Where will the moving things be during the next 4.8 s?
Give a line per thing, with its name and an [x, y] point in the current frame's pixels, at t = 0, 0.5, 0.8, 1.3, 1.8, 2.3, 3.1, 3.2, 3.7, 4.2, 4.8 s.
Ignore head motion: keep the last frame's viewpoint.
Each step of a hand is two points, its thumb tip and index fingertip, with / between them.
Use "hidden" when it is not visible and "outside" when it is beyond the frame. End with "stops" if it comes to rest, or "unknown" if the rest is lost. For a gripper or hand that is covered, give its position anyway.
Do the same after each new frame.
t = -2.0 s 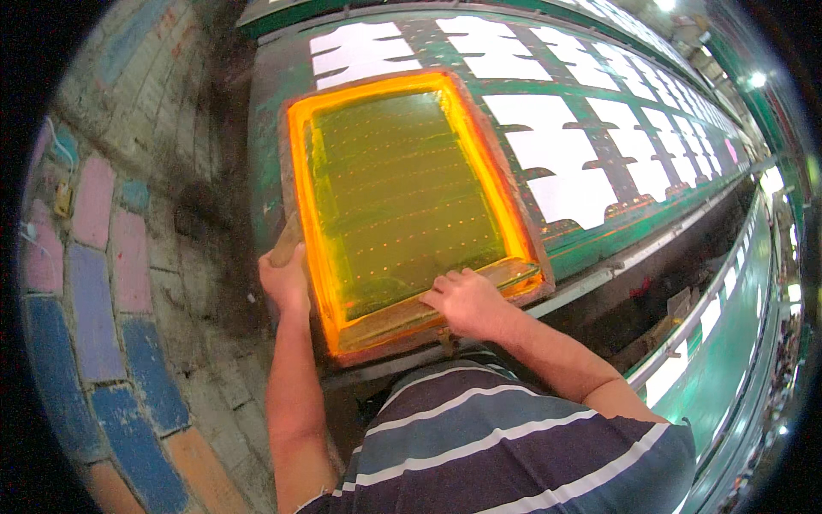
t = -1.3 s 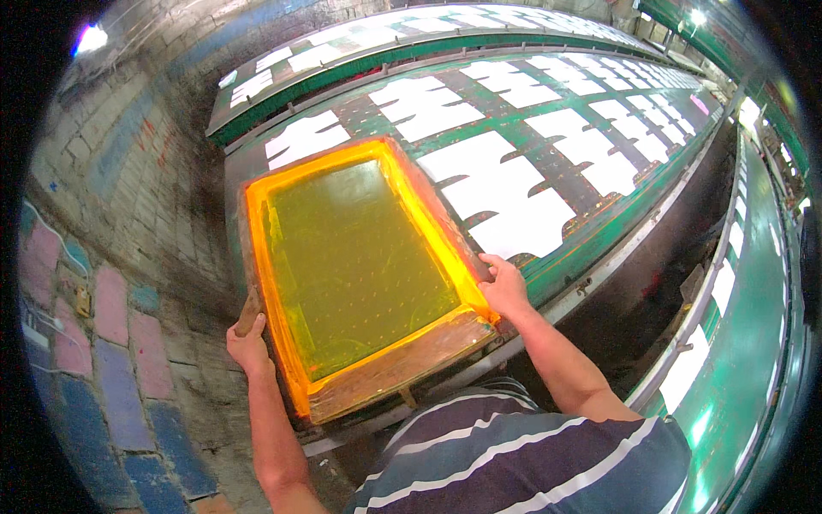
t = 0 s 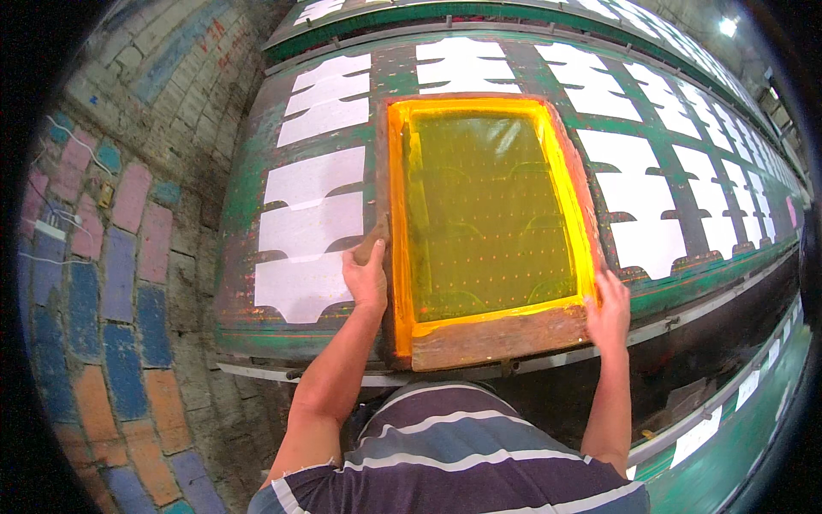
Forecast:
wooden squeegee: [501, 339] [505, 325] [514, 333] [507, 291] [483, 143] [474, 108] [508, 277] [510, 304] [509, 338] [502, 338] [508, 341]
left hand: [379, 242]/[366, 245] [384, 240]/[372, 241] [389, 243]/[369, 237] [387, 247]/[366, 239] [374, 256]/[357, 254] [368, 258]/[355, 258] [386, 244]/[364, 244] [387, 244]/[364, 242] [374, 242]/[355, 241] [366, 247]/[346, 247] [368, 249]/[352, 249]
right hand: [589, 300]/[599, 274] [520, 331]/[504, 317] [532, 341]/[514, 326] [522, 297]/[500, 278] [486, 149]/[472, 143] [481, 113]/[467, 108] [514, 282]/[504, 273] [515, 308]/[504, 299] [514, 365]/[510, 337] [584, 283]/[587, 260] [594, 276]/[593, 263]

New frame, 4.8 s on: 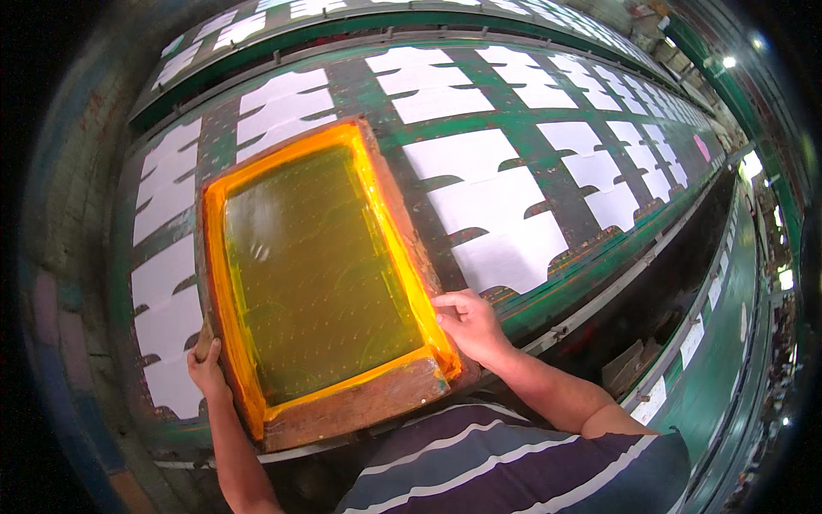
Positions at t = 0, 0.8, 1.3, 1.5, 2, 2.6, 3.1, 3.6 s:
wooden screen-printing frame with orange ink: [321, 280] [477, 217] [498, 213] [484, 218] [493, 215] [495, 224] [489, 221] [480, 215]
wooden squeegee: [357, 406] [524, 326] [542, 315] [537, 316] [538, 298] [541, 302] [477, 181] [442, 115]
left hand: [215, 340]/[205, 341] [370, 281]/[346, 283] [400, 266]/[377, 271] [398, 264]/[381, 271] [405, 256]/[382, 265] [411, 256]/[382, 260] [405, 269]/[378, 273] [403, 280]/[379, 284]
right hand: [438, 317]/[435, 301] [567, 243]/[564, 234] [582, 242]/[579, 229] [578, 274]/[577, 253] [553, 295]/[537, 291] [553, 302]/[538, 294] [487, 184]/[468, 180] [452, 116]/[434, 110]

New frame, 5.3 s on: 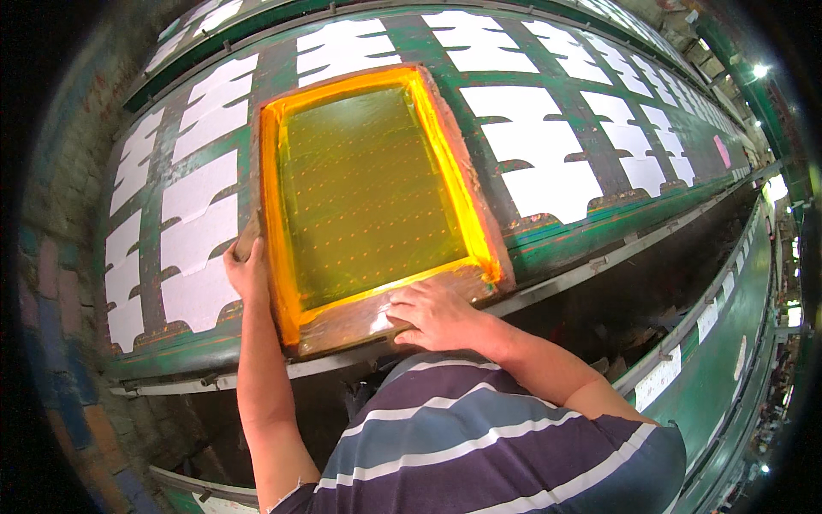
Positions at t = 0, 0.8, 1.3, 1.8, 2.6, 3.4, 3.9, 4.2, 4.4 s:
wooden screen-printing frame with orange ink: [370, 200] [367, 194] [377, 186] [476, 158] [546, 157] [542, 161] [540, 159] stops
wooden squeegee: [396, 312] [395, 320] [399, 317] [506, 272] [578, 253] [583, 233] [571, 218] [537, 149] [517, 111]
left hand: [258, 239]/[238, 241] [254, 250]/[241, 258] [252, 246]/[240, 251] [356, 202]/[336, 208] [450, 183]/[437, 195] [462, 173]/[433, 179] [466, 178]/[438, 179] [466, 183]/[437, 184] [465, 186]/[438, 189]
right hand: [399, 339]/[393, 310] [479, 232]/[478, 213] [484, 217]/[483, 206] [562, 191]/[562, 182] [612, 195]/[611, 183] [596, 234]/[579, 226] [582, 219]/[567, 209] [546, 152]/[530, 145] [523, 113]/[507, 108]

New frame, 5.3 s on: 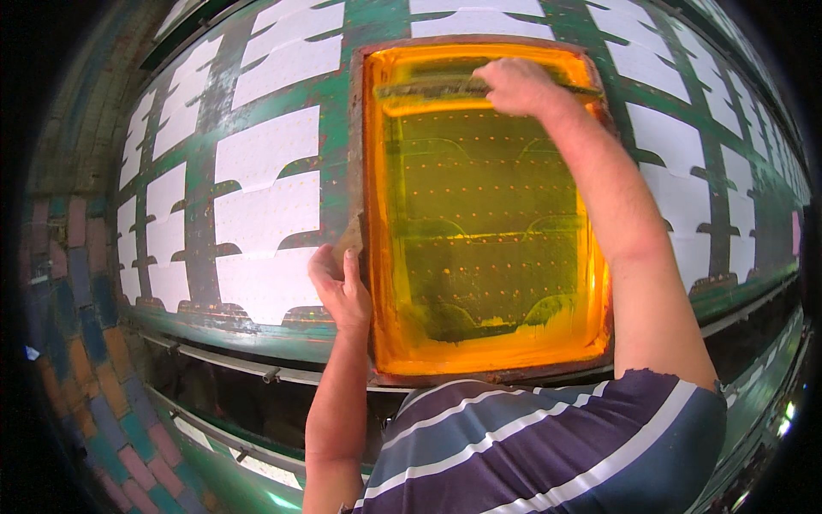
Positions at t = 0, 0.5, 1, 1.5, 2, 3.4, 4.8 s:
wooden screen-printing frame with orange ink: [485, 206] [486, 216] [491, 209] [447, 185] [428, 172] [551, 212] [662, 209]
wooden squeegee: [488, 90] [509, 286] [501, 355] [457, 308] [426, 304] [550, 348] [669, 324]
left hand: [349, 252]/[328, 246] [352, 237]/[330, 230] [355, 224]/[322, 217] [311, 217]/[299, 219] [299, 216]/[282, 219] [372, 221]/[356, 211] [590, 223]/[564, 226]
right hand: [499, 93]/[478, 81] [514, 292]/[498, 280] [485, 379]/[493, 351] [642, 373]/[652, 363] [664, 368]/[673, 359] [640, 281]/[641, 274] [688, 332]/[694, 310]

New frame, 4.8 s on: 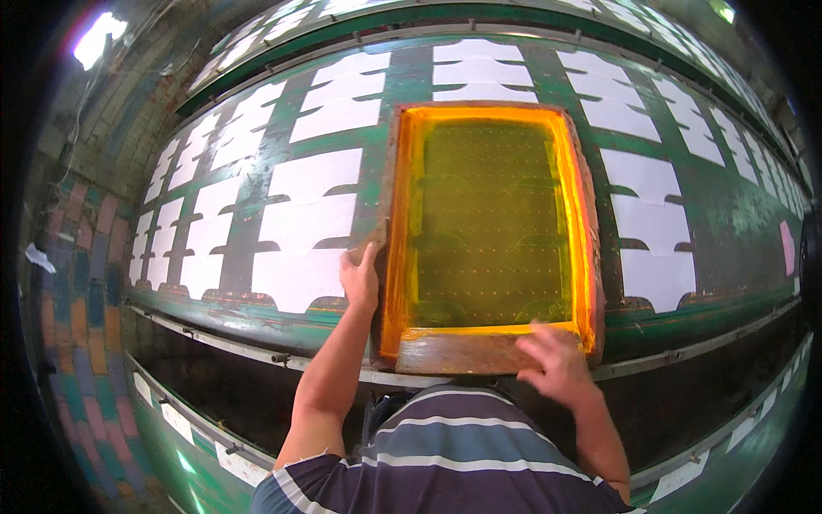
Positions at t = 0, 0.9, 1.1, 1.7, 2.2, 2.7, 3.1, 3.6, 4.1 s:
wooden squeegee: [488, 352] [492, 355] [491, 318] [486, 149] [487, 118] [485, 156] [497, 259] [491, 344] [496, 354]
left hand: [372, 244]/[362, 250] [372, 240]/[364, 238] [370, 242]/[361, 241] [359, 256]/[349, 253] [358, 261]/[347, 259] [360, 253]/[350, 252] [368, 244]/[357, 241] [382, 242]/[359, 234] [370, 243]/[348, 243]
right hand: [532, 368]/[531, 338] [502, 359]/[485, 343] [499, 324]/[483, 307] [494, 152]/[475, 142] [497, 118]/[481, 110] [496, 158]/[482, 154] [503, 266]/[495, 257] [472, 360]/[483, 336] [550, 341]/[557, 319]

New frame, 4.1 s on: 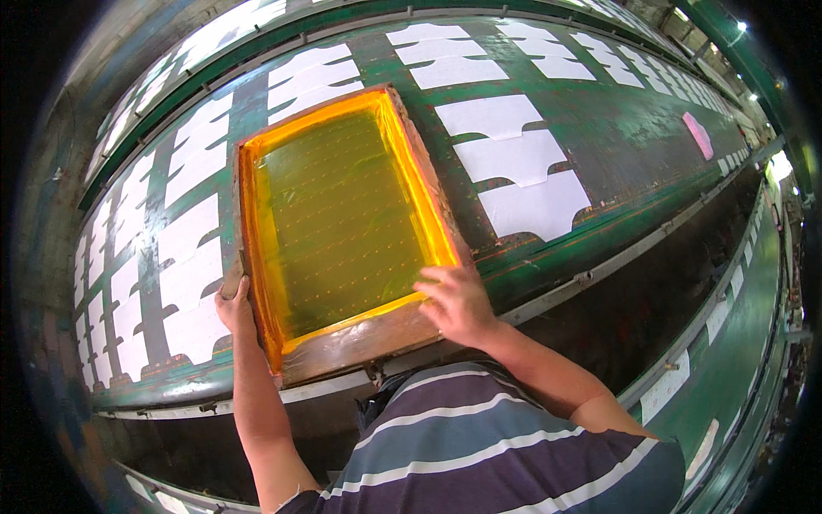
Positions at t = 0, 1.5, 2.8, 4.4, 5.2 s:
wooden screen-printing frame with orange ink: [344, 229] [428, 179] [521, 167] [513, 177] [503, 173]
wooden squeegee: [370, 341] [484, 283] [563, 259] [503, 131] [479, 83]
left hand: [243, 277]/[228, 283] [305, 243]/[290, 247] [426, 206]/[405, 210] [426, 227]/[410, 226] [423, 228]/[411, 229]
right hand: [422, 310]/[420, 287] [534, 201]/[532, 194] [586, 263]/[573, 253] [502, 134]/[486, 131] [481, 87]/[465, 85]

